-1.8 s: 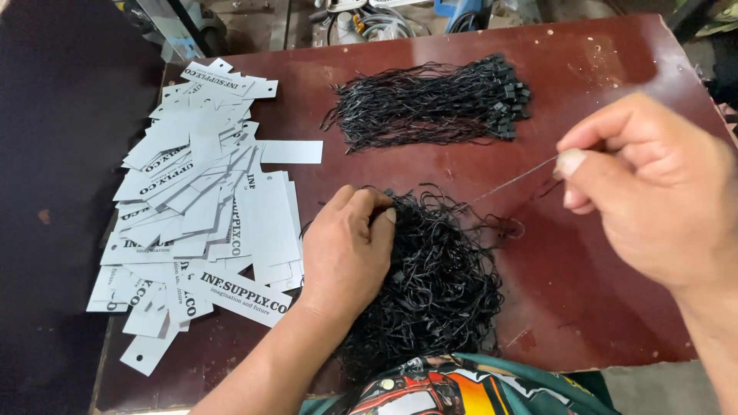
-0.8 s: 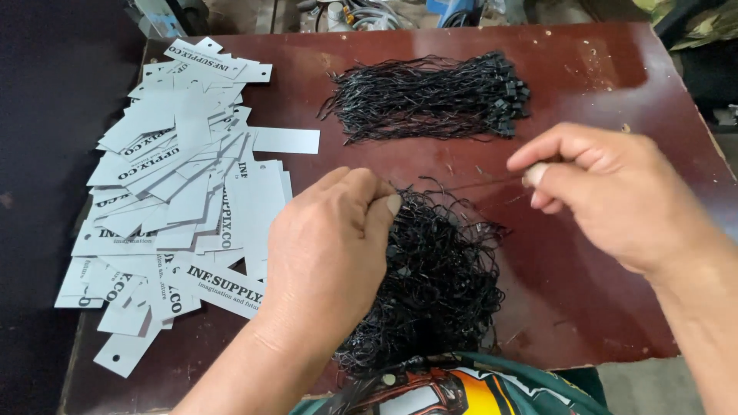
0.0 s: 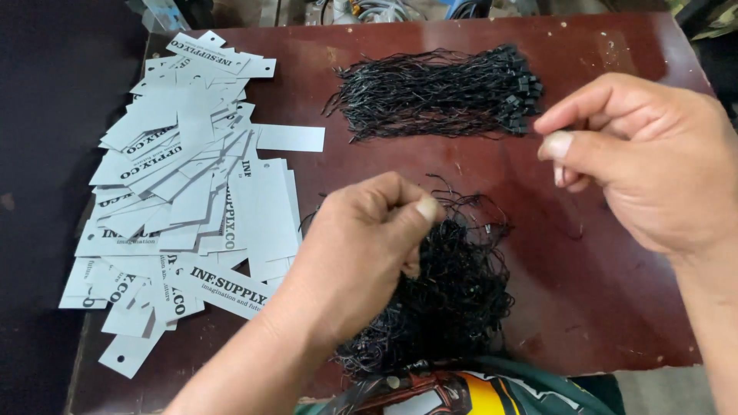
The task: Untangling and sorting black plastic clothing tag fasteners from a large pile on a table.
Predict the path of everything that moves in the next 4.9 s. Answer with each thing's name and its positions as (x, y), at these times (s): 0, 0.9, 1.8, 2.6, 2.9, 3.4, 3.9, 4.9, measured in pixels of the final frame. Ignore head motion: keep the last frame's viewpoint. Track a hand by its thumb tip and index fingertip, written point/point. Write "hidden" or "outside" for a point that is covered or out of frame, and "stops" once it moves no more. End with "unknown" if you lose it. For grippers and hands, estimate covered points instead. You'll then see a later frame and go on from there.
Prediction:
black string tag fastener: (490, 171) (452, 130) (454, 127) hidden hidden hidden hidden hidden
black string tag fastener: hidden hidden hidden hidden hidden (461, 207) (496, 182) (588, 118)
left hand: (435, 202)/(428, 231) (355, 147)/(354, 156) (356, 127)/(350, 126) (404, 246)/(394, 240) (403, 217)/(400, 220) (403, 221)/(415, 224) (455, 262)/(455, 142) (406, 252)/(416, 192)
right hand: (547, 142)/(544, 124) (538, 111)/(547, 106) (553, 104)/(552, 96) (447, 238)/(437, 221) (452, 227)/(450, 225) (481, 214)/(471, 204) (442, 248)/(446, 242) (663, 80)/(650, 72)

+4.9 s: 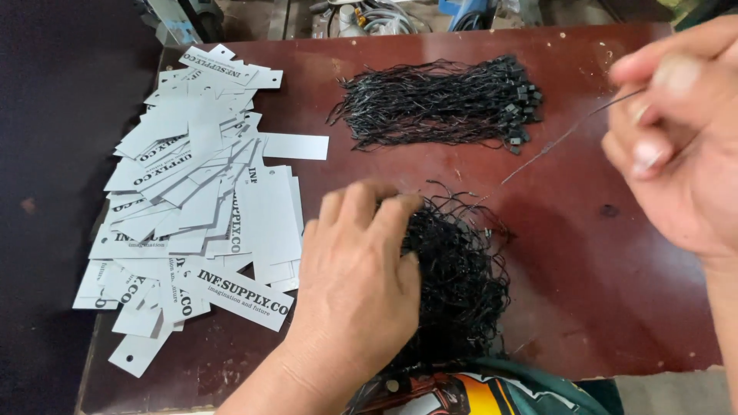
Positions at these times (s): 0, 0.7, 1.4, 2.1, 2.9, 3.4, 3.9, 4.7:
black string tag fastener: (577, 126) (506, 206) (501, 208) (475, 175) (445, 136) (444, 139) (446, 139) hidden
left hand: (402, 257)/(411, 199) (406, 223)/(405, 232) (401, 225)/(401, 234) (428, 212)/(411, 209) (355, 132)/(354, 153) (363, 139)/(350, 155) (347, 142)/(342, 144) (391, 238)/(390, 230)
right hand: (648, 88)/(634, 81) (553, 188)/(547, 185) (548, 190)/(542, 184) unknown

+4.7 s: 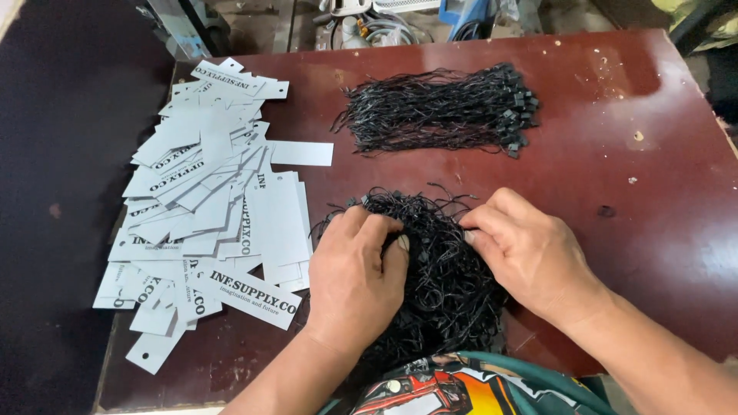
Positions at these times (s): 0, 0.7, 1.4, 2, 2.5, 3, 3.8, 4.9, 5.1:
black string tag fastener: hidden (486, 228) (506, 187) (527, 145) (485, 210) (451, 157) (435, 150) stops
left hand: (396, 240)/(395, 233) (395, 239)/(396, 231) (457, 250)/(451, 261) (431, 218)/(434, 239) (488, 220)/(439, 144) (370, 173)/(376, 190) (348, 148)/(349, 159) stops
right hand: (473, 234)/(466, 224) (520, 210)/(499, 205) unknown

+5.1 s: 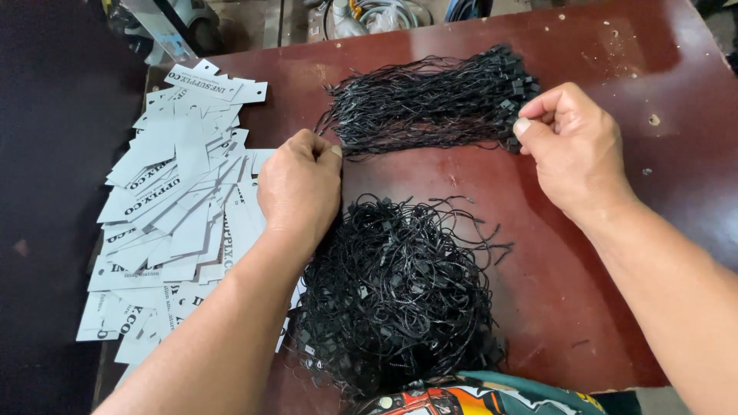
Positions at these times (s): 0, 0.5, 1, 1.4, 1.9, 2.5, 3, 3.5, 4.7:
black string tag fastener: hidden hidden hidden hidden hidden (457, 262) (491, 259) (468, 237) (436, 233)
left hand: (329, 150)/(330, 165) (330, 145)/(326, 161) (327, 151)/(326, 160) (334, 162)/(342, 161) (377, 243)/(388, 232) (381, 241)/(388, 233) (502, 287)/(467, 266) (447, 252)/(446, 231) (427, 215)/(386, 264)
right hand: (524, 126)/(525, 122) (518, 125)/(515, 125) (503, 150)/(480, 149) (479, 197)/(461, 195) (430, 268)/(418, 256) (485, 247)/(485, 250) (505, 224)/(502, 230) (477, 253)/(468, 225) (440, 241)/(443, 237)

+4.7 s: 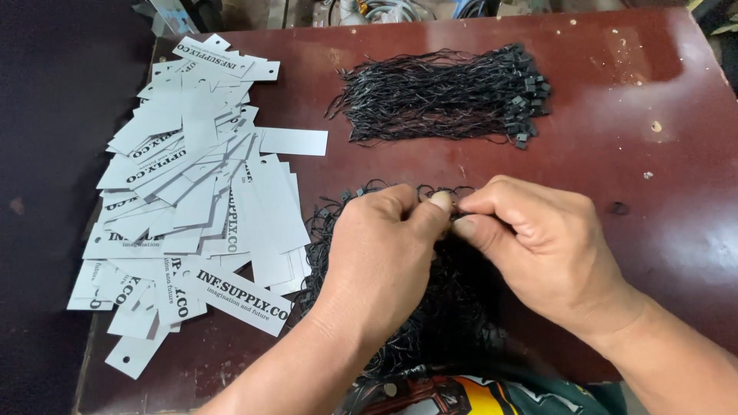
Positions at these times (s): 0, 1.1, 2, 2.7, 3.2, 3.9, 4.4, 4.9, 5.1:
black string tag fastener: (454, 212) hidden (511, 211) (507, 232) (450, 145) (448, 138) (441, 128) (439, 127) (441, 121)
left hand: (444, 195)/(404, 240) (453, 227)/(409, 144) (479, 215)/(483, 241) (493, 248)/(496, 250) (366, 155)/(352, 171) (354, 145)/(350, 155) (355, 123)/(354, 126) (345, 119)/(347, 121) (338, 117)/(344, 114)
right hand: (459, 219)/(460, 217) (584, 166)/(548, 161) (539, 206)/(541, 195) (527, 229)/(530, 216) (545, 138)/(536, 137) (554, 131)/(545, 129) (530, 114)/(530, 112) (538, 110)/(532, 110) (547, 112)/(541, 113)

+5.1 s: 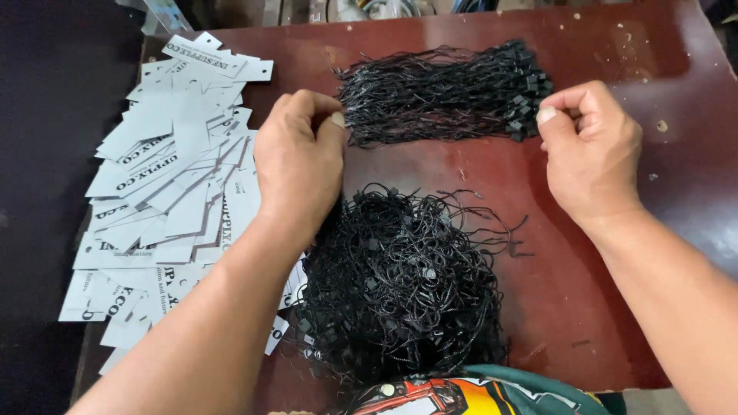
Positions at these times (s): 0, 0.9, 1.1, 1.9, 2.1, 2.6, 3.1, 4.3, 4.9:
black string tag fastener: hidden (445, 200) (467, 195) (504, 199) (559, 211) (643, 165) (651, 142) (459, 86) (441, 97)
left hand: (335, 122)/(340, 119) (393, 198)/(381, 194) (401, 192)/(387, 178) (443, 225)/(452, 240) (470, 250)/(471, 256) (380, 254)/(417, 204) (391, 260)/(432, 229) (357, 84)/(357, 117) (347, 101)/(351, 112)
right hand: (550, 113)/(544, 115) (470, 208)/(461, 208) (503, 202)/(494, 188) (567, 165)/(558, 172) (729, 143)/(680, 144) outside/(725, 110) outside (560, 79)/(562, 78) (529, 87)/(532, 81)

